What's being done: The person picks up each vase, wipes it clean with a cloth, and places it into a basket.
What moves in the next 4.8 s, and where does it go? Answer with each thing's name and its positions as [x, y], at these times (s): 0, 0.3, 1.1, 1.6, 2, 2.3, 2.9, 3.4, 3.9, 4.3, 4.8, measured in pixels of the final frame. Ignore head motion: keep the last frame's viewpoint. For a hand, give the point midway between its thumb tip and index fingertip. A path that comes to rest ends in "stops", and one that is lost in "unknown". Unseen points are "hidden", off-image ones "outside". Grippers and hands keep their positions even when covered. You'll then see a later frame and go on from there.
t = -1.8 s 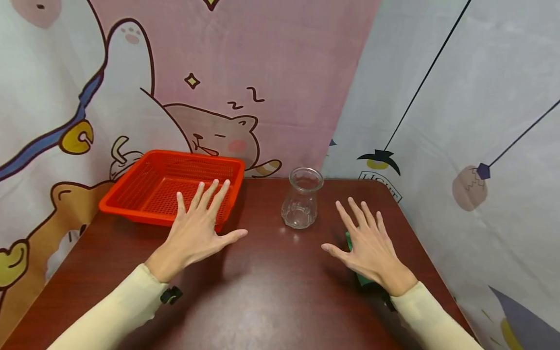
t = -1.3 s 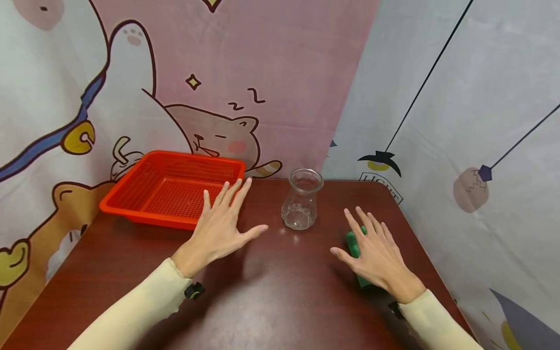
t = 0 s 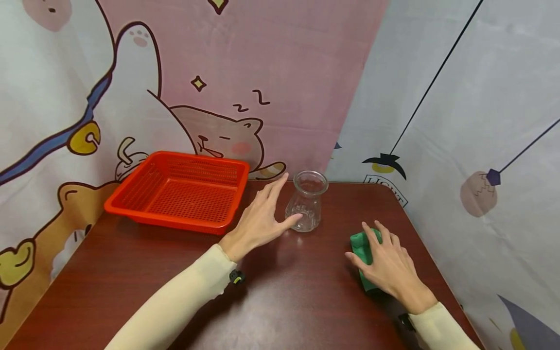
green and dark gray cloth: [363, 256] [363, 256] [364, 257] [361, 255] [358, 253] [357, 252] [355, 250] [349, 240] [345, 219] [330, 215] [326, 216]
left hand: [301, 195] [305, 193] [309, 189] [313, 188] stops
right hand: [361, 238] [363, 240] [372, 247] [367, 247] [366, 249] [363, 248] [362, 245] [354, 227] [350, 199] [339, 194] [335, 190]

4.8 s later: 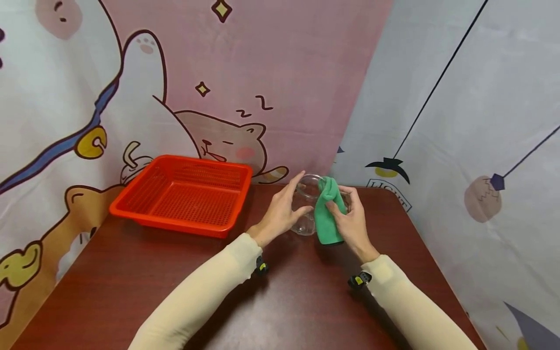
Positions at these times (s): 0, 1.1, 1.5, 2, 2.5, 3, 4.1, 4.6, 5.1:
green and dark gray cloth: [328, 220] [332, 231] [334, 236] [334, 241] [334, 243] [334, 242] [332, 224] [334, 217] [334, 217]
right hand: [337, 194] [331, 211] [332, 219] [333, 226] [332, 225] [331, 222] [332, 202] [337, 192] [337, 193]

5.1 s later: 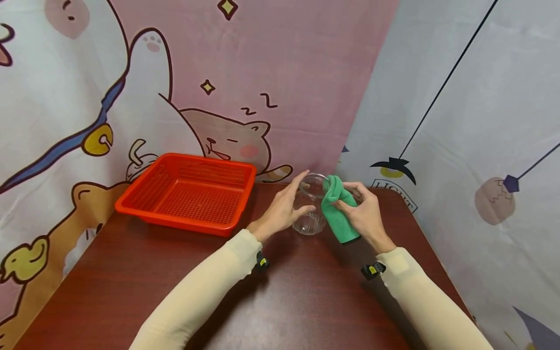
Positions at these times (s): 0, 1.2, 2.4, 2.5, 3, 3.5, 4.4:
green and dark gray cloth: [339, 217] [337, 225] [339, 241] [339, 241] [338, 241] [339, 241] [340, 236]
right hand: [342, 193] [336, 200] [335, 220] [335, 221] [336, 220] [336, 220] [335, 214]

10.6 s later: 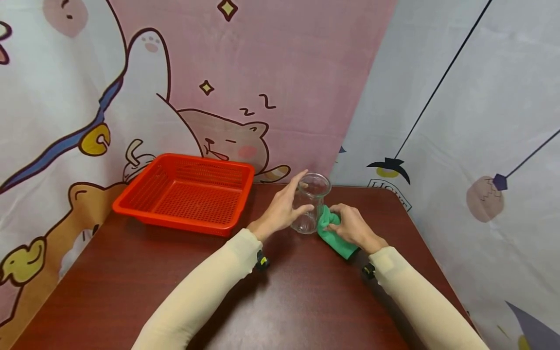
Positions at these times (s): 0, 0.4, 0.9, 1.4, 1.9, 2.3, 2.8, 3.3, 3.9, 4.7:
green and dark gray cloth: [336, 239] [336, 240] [336, 241] [337, 240] [338, 235] [338, 230] [338, 224] [338, 217] stops
right hand: [332, 221] [333, 223] [330, 221] [330, 219] [331, 214] [331, 208] [333, 201] [337, 190] [338, 188] [335, 194]

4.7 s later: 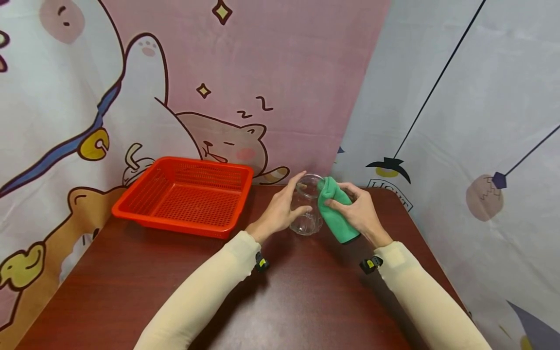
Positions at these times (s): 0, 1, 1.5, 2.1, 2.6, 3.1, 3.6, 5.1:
green and dark gray cloth: [337, 217] [338, 234] [337, 239] [338, 239] [338, 236] [338, 227] [337, 220] [348, 215]
right hand: [333, 194] [330, 214] [329, 223] [329, 222] [328, 216] [329, 204] [329, 197] [345, 190]

